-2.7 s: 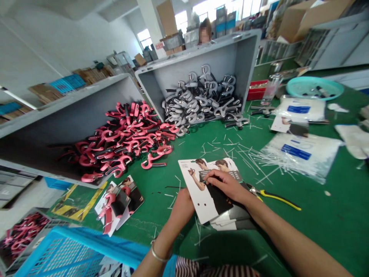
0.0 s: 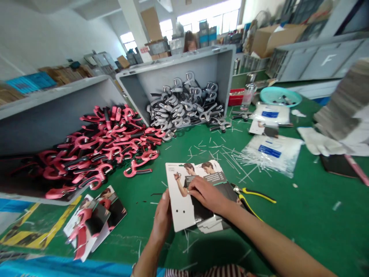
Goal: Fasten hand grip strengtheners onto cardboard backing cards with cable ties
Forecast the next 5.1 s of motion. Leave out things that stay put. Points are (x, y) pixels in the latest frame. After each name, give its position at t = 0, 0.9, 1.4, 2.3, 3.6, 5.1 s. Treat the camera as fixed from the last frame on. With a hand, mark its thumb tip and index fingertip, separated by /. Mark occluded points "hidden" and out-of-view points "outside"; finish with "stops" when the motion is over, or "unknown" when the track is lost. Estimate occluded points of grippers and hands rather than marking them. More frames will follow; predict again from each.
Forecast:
printed cardboard backing card: (186, 197) (204, 196) (204, 198) (206, 195) (223, 228) (226, 259)
white cable tie: hidden hidden (257, 182) (241, 199) (216, 188) (210, 220)
left hand: (172, 191)/(178, 185) (190, 205)/(191, 200) (185, 208)/(184, 194) (188, 221)/(187, 217) (177, 197)/(189, 198) (191, 240)/(199, 241)
right hand: (190, 190)/(191, 193) (242, 165)/(242, 166) (259, 168)/(257, 168) (239, 199)/(236, 193) (203, 194)/(204, 197) (192, 221)/(194, 223)

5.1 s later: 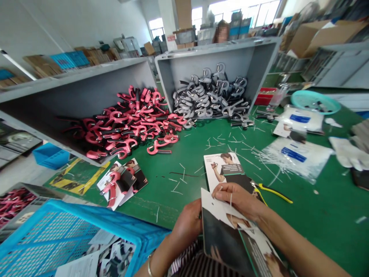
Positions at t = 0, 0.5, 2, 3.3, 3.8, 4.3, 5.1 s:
printed cardboard backing card: (235, 239) (234, 240) (237, 217) (231, 176) stops
pink and black hand grip: (158, 148) (158, 148) (158, 148) (158, 148) (161, 147) (189, 153) (189, 158)
pink and black hand grip: hidden hidden hidden (170, 139) (171, 136) (200, 143) (200, 146)
left hand: (212, 211)/(217, 214) (214, 212)/(220, 220) (215, 195)/(219, 197) unknown
right hand: (216, 195)/(215, 199) (219, 198)/(218, 201) (220, 181)/(217, 184) (234, 146)/(229, 141) (243, 142)/(241, 138) (245, 143)/(242, 138) (248, 144)/(243, 140)

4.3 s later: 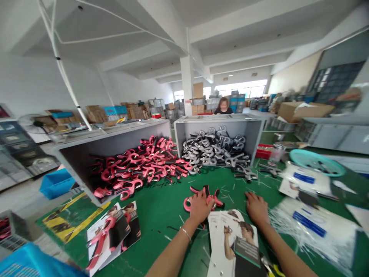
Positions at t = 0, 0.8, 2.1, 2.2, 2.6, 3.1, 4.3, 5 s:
printed cardboard backing card: (235, 246) (235, 246) (239, 266) (239, 262) (243, 257) (242, 257) (237, 264) (237, 264)
pink and black hand grip: (191, 205) (190, 211) (196, 227) (195, 227) (195, 228) (191, 223) (237, 249) (235, 244)
left hand: (211, 199)/(207, 194) (205, 202)/(207, 204) (194, 218)/(196, 212) (194, 218)/(196, 212) (194, 220)/(195, 214) (189, 259)/(187, 241) (245, 275)/(254, 262) (225, 239)/(227, 231)
right hand: (251, 200)/(247, 194) (254, 202)/(249, 196) outside outside outside outside (242, 239)/(233, 247) (244, 241)/(247, 245)

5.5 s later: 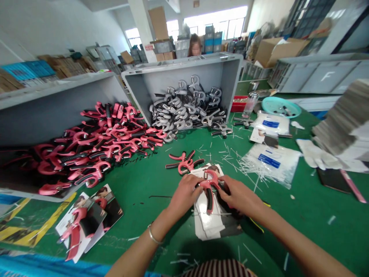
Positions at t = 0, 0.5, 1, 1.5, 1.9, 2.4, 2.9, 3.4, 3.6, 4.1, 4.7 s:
printed cardboard backing card: (213, 212) (213, 212) (213, 212) (213, 212) (213, 212) (213, 193) (213, 206) (212, 208) (212, 208) (213, 206) (213, 202)
pink and black hand grip: (211, 189) (213, 200) (214, 200) (215, 201) (215, 200) (214, 192) (212, 197) stops
left hand: (205, 187)/(207, 181) (205, 185)/(210, 179) (215, 190)/(217, 190) (214, 190)/(217, 190) (216, 194)/(219, 196) (224, 213)/(226, 213) (208, 219)/(206, 215) (205, 215)/(207, 214) (207, 216)/(208, 217) (211, 218)/(212, 221) (210, 220)/(208, 225)
right hand: (218, 188)/(217, 185) (223, 209)/(218, 205) (219, 190)/(218, 194) (218, 199)/(217, 203) (217, 197)/(217, 201) (217, 191)/(214, 181) (215, 221)/(215, 219) (210, 213)/(210, 213) (214, 215)/(216, 219) (213, 218)/(217, 221) (212, 218)/(214, 221)

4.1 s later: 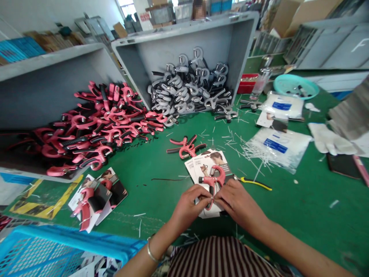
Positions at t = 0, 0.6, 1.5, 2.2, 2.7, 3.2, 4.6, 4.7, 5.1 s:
printed cardboard backing card: (213, 189) (213, 184) (209, 194) (206, 179) (207, 184) (176, 155) hidden hidden (67, 201)
pink and black hand grip: (213, 182) (213, 180) (211, 189) (211, 182) (211, 187) (181, 155) hidden hidden (66, 201)
yellow-handled cutting pliers: (246, 182) (246, 182) (245, 188) (237, 194) (231, 193) (222, 190) (252, 201) stops
left hand: (211, 199)/(212, 202) (210, 201)/(208, 205) (201, 191)/(205, 186) (206, 187)/(203, 177) (208, 191)/(206, 180) (182, 164)/(179, 159) unknown
right hand: (213, 199)/(217, 202) (212, 199)/(214, 202) (251, 202)/(248, 182) (253, 200)/(236, 180) (245, 198)/(233, 185) (225, 200)/(221, 184) (256, 208)/(261, 193) (257, 200)/(259, 189) (256, 172)/(258, 178)

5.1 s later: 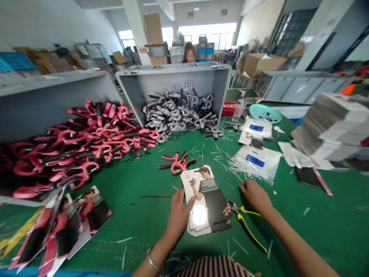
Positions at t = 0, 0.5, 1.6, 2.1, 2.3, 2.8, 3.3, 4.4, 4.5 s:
printed cardboard backing card: (205, 198) (186, 188) (180, 195) (179, 198) (180, 199) (184, 197) (181, 199) (184, 188) (191, 192)
white cable tie: hidden (235, 176) (187, 188) (186, 186) (186, 184) (184, 179) (185, 186) hidden hidden
left hand: (194, 197)/(190, 188) (176, 186)/(176, 186) (176, 195)/(175, 197) (172, 218)/(178, 204) (171, 217)/(181, 205) (175, 211)/(185, 203) (175, 207)/(179, 207) (179, 188)/(173, 180) (184, 189)/(180, 181)
right hand: (241, 184)/(244, 190) (236, 180)/(235, 183) (181, 189)/(178, 191) (183, 187)/(180, 189) (185, 185)/(182, 186) (188, 183)/(186, 183) (185, 188)/(182, 189) (217, 171)/(215, 170) (221, 167)/(222, 168)

